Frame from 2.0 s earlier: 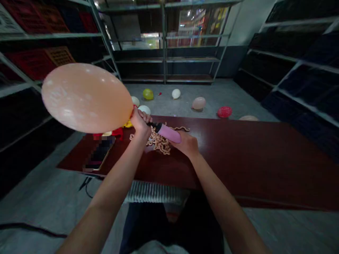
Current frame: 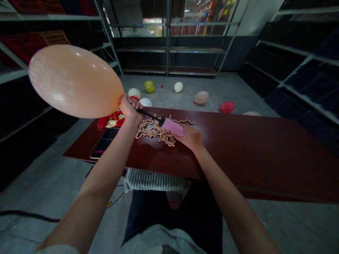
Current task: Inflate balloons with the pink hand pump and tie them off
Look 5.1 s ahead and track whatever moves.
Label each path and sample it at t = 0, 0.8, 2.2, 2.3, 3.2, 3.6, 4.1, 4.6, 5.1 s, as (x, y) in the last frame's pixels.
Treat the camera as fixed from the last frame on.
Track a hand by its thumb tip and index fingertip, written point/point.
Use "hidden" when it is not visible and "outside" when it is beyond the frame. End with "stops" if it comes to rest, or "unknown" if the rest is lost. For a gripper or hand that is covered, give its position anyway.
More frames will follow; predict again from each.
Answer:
peach birthday balloon: (76, 81) (104, 52) (50, 25) (70, 22) (102, 85) (75, 89) (76, 57) (116, 72) (85, 91)
pink hand pump: (171, 126) (177, 121) (175, 123) (178, 121) (174, 123) (171, 126) (177, 122) (179, 120) (171, 125)
left hand: (128, 94)/(129, 103) (150, 84)/(155, 97) (119, 64)/(124, 80) (130, 61)/(136, 78) (147, 94)/(149, 104) (125, 93)/(128, 102) (125, 70)/(132, 86) (157, 89)/(161, 100) (132, 97)/(134, 105)
right hand: (175, 134)/(180, 127) (177, 130)/(183, 125) (177, 132)/(182, 127) (178, 131)/(184, 126) (176, 131)/(183, 126) (175, 134)/(180, 127) (177, 131)/(184, 125) (179, 128)/(185, 124) (175, 133)/(180, 127)

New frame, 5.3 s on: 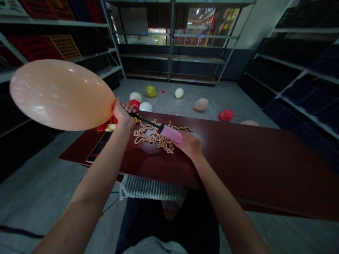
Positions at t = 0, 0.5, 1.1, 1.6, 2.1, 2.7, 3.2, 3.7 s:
peach birthday balloon: (62, 95) (77, 61) (112, 73) (98, 103) (47, 68) (131, 62) (109, 84) (113, 96)
pink hand pump: (169, 133) (178, 129) (180, 128) (171, 133) (171, 132) (182, 128) (178, 131) (168, 137)
left hand: (118, 98)/(121, 107) (129, 72)/(137, 89) (158, 95)/(162, 105) (143, 109)/(143, 117) (114, 85)/(117, 98) (166, 95)/(167, 105) (159, 102)/(160, 116) (147, 116)/(146, 126)
right hand: (174, 141)/(179, 134) (177, 138)/(185, 133) (178, 136)/(185, 131) (173, 141)/(179, 134) (174, 141)/(179, 133) (178, 137)/(185, 132) (177, 138)/(184, 127) (175, 143)/(171, 131)

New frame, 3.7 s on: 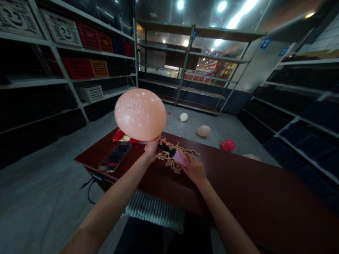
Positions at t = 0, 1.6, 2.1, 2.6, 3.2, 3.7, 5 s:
peach birthday balloon: (140, 114) (188, 125) (179, 121) (189, 119) (200, 119) (196, 120) (195, 122)
pink hand pump: (178, 157) (180, 171) stops
right hand: (182, 163)/(180, 151) (182, 147)/(178, 139) (183, 146)/(180, 147) (186, 146)/(184, 146) (193, 142)/(192, 142) (190, 143)/(189, 143) (190, 143)/(189, 143)

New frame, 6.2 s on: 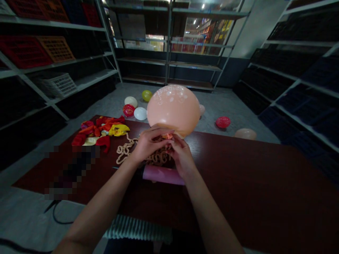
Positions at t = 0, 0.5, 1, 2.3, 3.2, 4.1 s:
peach birthday balloon: (174, 110) (163, 108) (152, 114) (168, 113) (170, 113) (171, 113)
left hand: (171, 142)/(175, 132) (169, 142)/(176, 140) (161, 136)/(165, 134) (161, 127)/(161, 128) (170, 140)/(171, 137) (159, 128)/(157, 131)
right hand: (170, 140)/(170, 135) (168, 142)/(168, 141) (171, 131)/(163, 129) (171, 135)/(173, 146) (176, 133)/(178, 142) (167, 138)/(168, 136)

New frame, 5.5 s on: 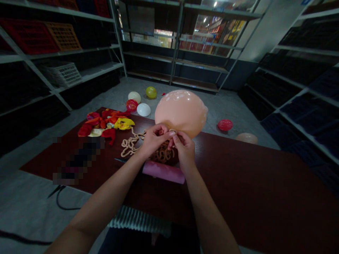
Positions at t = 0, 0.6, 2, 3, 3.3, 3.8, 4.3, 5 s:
peach birthday balloon: (181, 113) (179, 112) (182, 112) (187, 118) (189, 118) (182, 114) (188, 112) (192, 114)
left hand: (176, 132)/(166, 137) (172, 131)/(166, 128) (173, 132)/(173, 132) (172, 130)/(170, 136) (175, 132)/(169, 131) (174, 134)/(174, 130) (169, 127)/(167, 130) (172, 128)/(171, 125)

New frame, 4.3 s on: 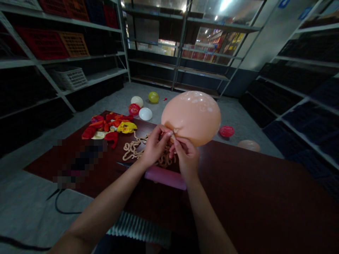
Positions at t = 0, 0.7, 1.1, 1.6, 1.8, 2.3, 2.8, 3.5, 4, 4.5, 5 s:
peach birthday balloon: (191, 118) (195, 120) (191, 118) (189, 116) (191, 114) (196, 114) (186, 114) (194, 114) (166, 102) (154, 92) (148, 86)
short beige string: (173, 134) (173, 135) (170, 136) (162, 134) (164, 136) (166, 137) (162, 138) (165, 139) hidden hidden hidden
left hand: (171, 132)/(170, 135) (175, 133)/(174, 130) (168, 128)/(171, 132) (157, 119)/(158, 126) (159, 121)/(161, 126) (162, 124)/(167, 130) (154, 119)/(157, 126) (157, 120)/(162, 129) (175, 139)/(177, 138) unknown
right hand: (175, 140)/(173, 140) (179, 140)/(176, 140) (174, 144)/(171, 143) (169, 145)/(166, 144) (170, 145)/(167, 144) (170, 146)/(169, 147) (168, 147)/(167, 152) (172, 148)/(171, 153) (173, 144)/(171, 144) (168, 149)/(166, 152) (153, 171)/(155, 165)

